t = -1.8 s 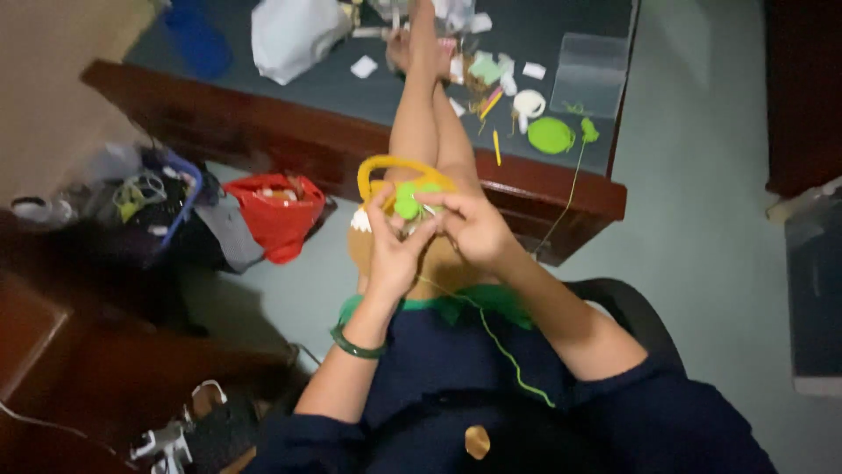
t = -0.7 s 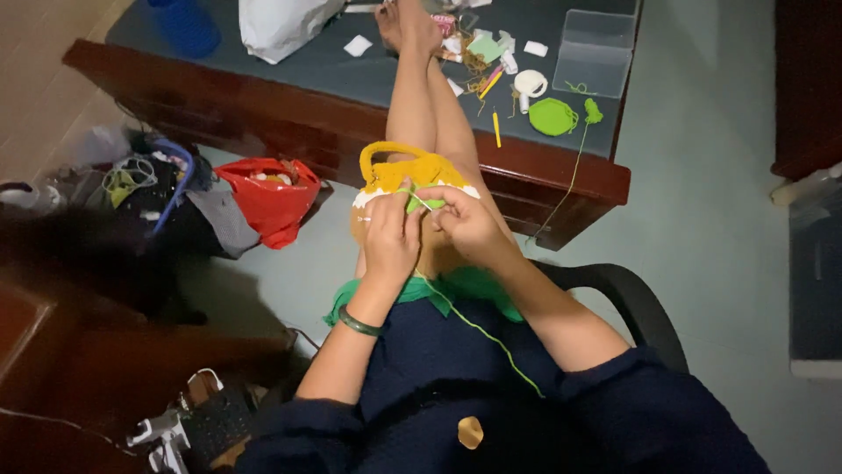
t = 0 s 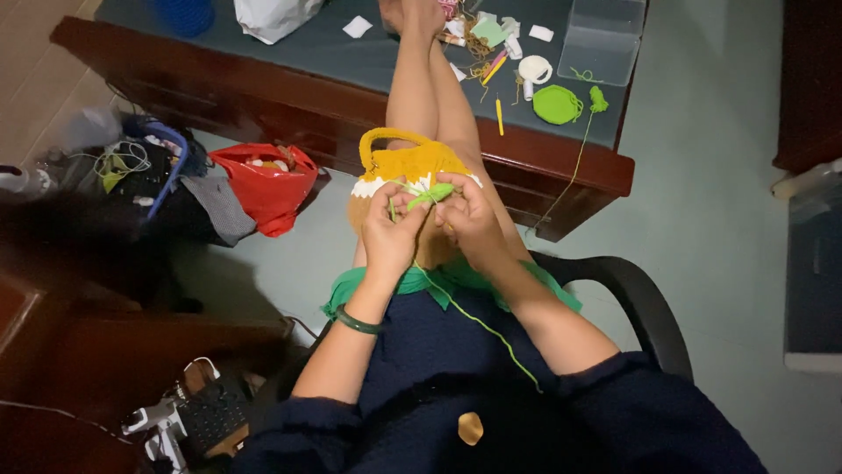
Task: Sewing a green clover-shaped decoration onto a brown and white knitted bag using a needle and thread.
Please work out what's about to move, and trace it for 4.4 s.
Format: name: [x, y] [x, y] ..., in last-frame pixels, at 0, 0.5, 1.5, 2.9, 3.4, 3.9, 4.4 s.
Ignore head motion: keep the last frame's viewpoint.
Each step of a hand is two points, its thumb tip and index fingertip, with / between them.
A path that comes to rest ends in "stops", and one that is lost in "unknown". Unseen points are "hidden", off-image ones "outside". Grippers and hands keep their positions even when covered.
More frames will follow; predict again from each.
green crocheted clover with yarn tail: [430, 196] [426, 204] [437, 199] [443, 209] stops
left hand: [429, 206]/[403, 181] [435, 213]/[418, 177] [439, 209]/[421, 179] [433, 211]/[432, 206] [410, 206]/[405, 200] [449, 229]/[439, 195] [442, 219]/[437, 209]
right hand: [442, 208]/[442, 177] [447, 212]/[432, 194] [452, 213]/[464, 184] [465, 227]/[455, 204] [454, 227]/[443, 206] stops

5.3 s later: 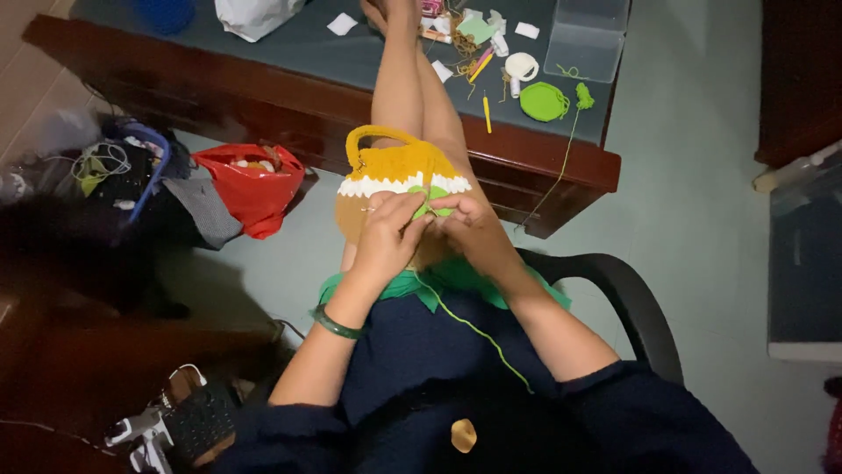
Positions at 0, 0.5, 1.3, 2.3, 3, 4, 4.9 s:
green crocheted clover with yarn tail: [432, 201] [435, 195] [437, 202] [433, 187] [425, 197] [439, 191] [442, 185]
yellow-handled crochet hook: [434, 206] [432, 203] [447, 203] [457, 193] [462, 205] [446, 209] [453, 212]
left hand: [431, 218]/[428, 196] [428, 206]/[421, 188] [433, 208]/[435, 181] [428, 197]/[430, 169] [445, 203]/[437, 174] [421, 187]/[420, 173] [437, 184]/[435, 169]
right hand: [442, 223]/[433, 204] [442, 218]/[448, 185] [460, 214]/[447, 190] [454, 199]/[453, 172] [448, 203]/[439, 184] [449, 207]/[460, 173] [454, 197]/[464, 175]

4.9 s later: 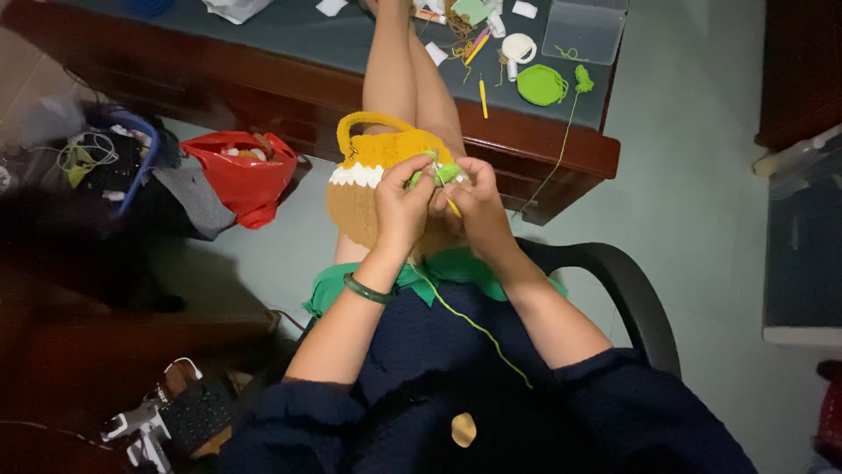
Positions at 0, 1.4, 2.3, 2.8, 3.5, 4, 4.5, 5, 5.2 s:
green crocheted clover with yarn tail: [438, 174] [446, 171] [449, 187] [450, 194] [443, 179] [442, 181] [443, 180] [444, 187] [444, 189]
yellow-handled crochet hook: [450, 201] [456, 185] [460, 186] [460, 184] [461, 177] [457, 173] [457, 178] [457, 190] [457, 192]
left hand: [433, 173]/[431, 157] [437, 160]/[441, 156] [445, 181]/[456, 178] [446, 192]/[455, 191] [441, 191]/[451, 168] [440, 194]/[443, 176] [448, 194]/[446, 161] [448, 197]/[447, 155] [455, 199]/[449, 174]
right hand: [451, 186]/[461, 162] [460, 194]/[452, 176] [479, 193]/[472, 192] [482, 194]/[474, 203] [473, 185]/[456, 170] [472, 182]/[450, 165] [466, 185]/[451, 162] [467, 199]/[453, 181] [463, 196]/[453, 178]

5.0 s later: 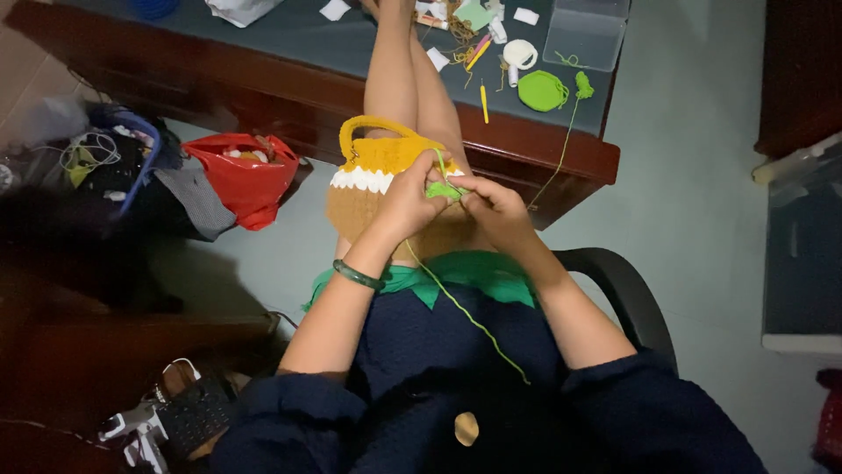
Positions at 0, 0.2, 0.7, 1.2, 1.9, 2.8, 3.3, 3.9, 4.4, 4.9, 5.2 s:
left hand: [448, 202]/[448, 160] [455, 204]/[450, 179] [460, 203]/[458, 176] [450, 183]/[448, 157] [448, 186]/[437, 151] [442, 186]/[429, 143] [432, 187]/[422, 145] [430, 189]/[436, 157] [433, 200]/[443, 196] [428, 204]/[438, 183] [431, 202]/[440, 170]
right hand: [467, 203]/[453, 186] [464, 200]/[454, 183] [465, 192]/[461, 178] [462, 192]/[470, 171] [460, 193]/[479, 173] [454, 194]/[470, 173] [452, 202]/[451, 188] [456, 209]/[448, 198] [461, 208]/[459, 203] [467, 204]/[450, 190] [457, 196]/[440, 174]

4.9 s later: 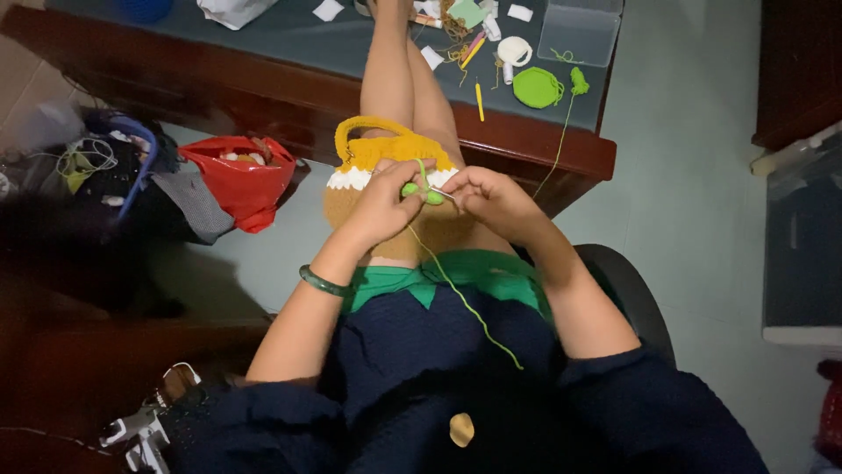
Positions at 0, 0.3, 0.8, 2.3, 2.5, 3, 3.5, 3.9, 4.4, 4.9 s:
green crocheted clover with yarn tail: [422, 194] [423, 190] [423, 191] [437, 179] [429, 179] [422, 181] [424, 187] [428, 190] [427, 189] [435, 197]
left hand: [421, 201]/[431, 180] [425, 199]/[433, 167] [421, 207]/[434, 167] [435, 185]/[438, 165] [433, 182]/[427, 151] [427, 184]/[427, 168] [423, 185]/[430, 179] [430, 199]/[433, 190] [444, 204]/[443, 166] [438, 202]/[442, 189]
right hand: [461, 200]/[444, 186] [450, 192]/[433, 171] [450, 192]/[434, 170] [447, 190]/[448, 163] [447, 185]/[451, 163] [446, 184]/[445, 175] [454, 194]/[450, 188] [461, 193]/[446, 171] [458, 196]/[444, 177] [456, 203]/[443, 184]

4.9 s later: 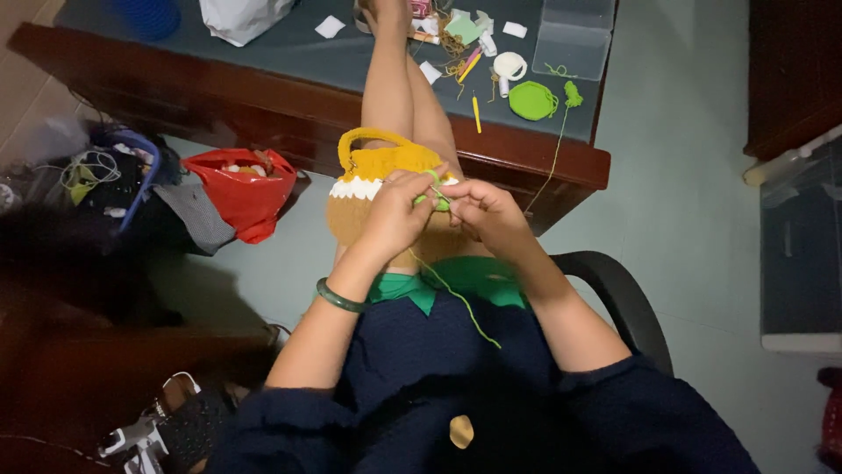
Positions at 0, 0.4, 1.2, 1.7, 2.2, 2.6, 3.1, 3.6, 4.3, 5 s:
green crocheted clover with yarn tail: [435, 201] [427, 192] [440, 195] [429, 198] [426, 199] [434, 193] [431, 198] [423, 194] [427, 194] [420, 188]
yellow-handled crochet hook: [443, 198] [448, 187] [457, 211] [447, 199] [444, 203] [437, 211] [428, 220] [435, 209] [436, 205] hidden
left hand: [439, 206]/[442, 193] [433, 188]/[430, 168] [441, 196]/[444, 169] [434, 200]/[427, 149] [437, 202]/[432, 197] [293, 204]/[289, 181] [412, 223]/[421, 197] [404, 238]/[419, 230] [429, 204]/[422, 177] [446, 216]/[404, 192]
right hand: [456, 207]/[444, 188] [449, 197]/[452, 175] [457, 197]/[453, 174] [456, 211]/[440, 187] [453, 209]/[439, 187] [447, 220]/[430, 204] [447, 231]/[427, 212] [447, 218]/[429, 198] [449, 213]/[430, 195] [451, 210]/[431, 188]

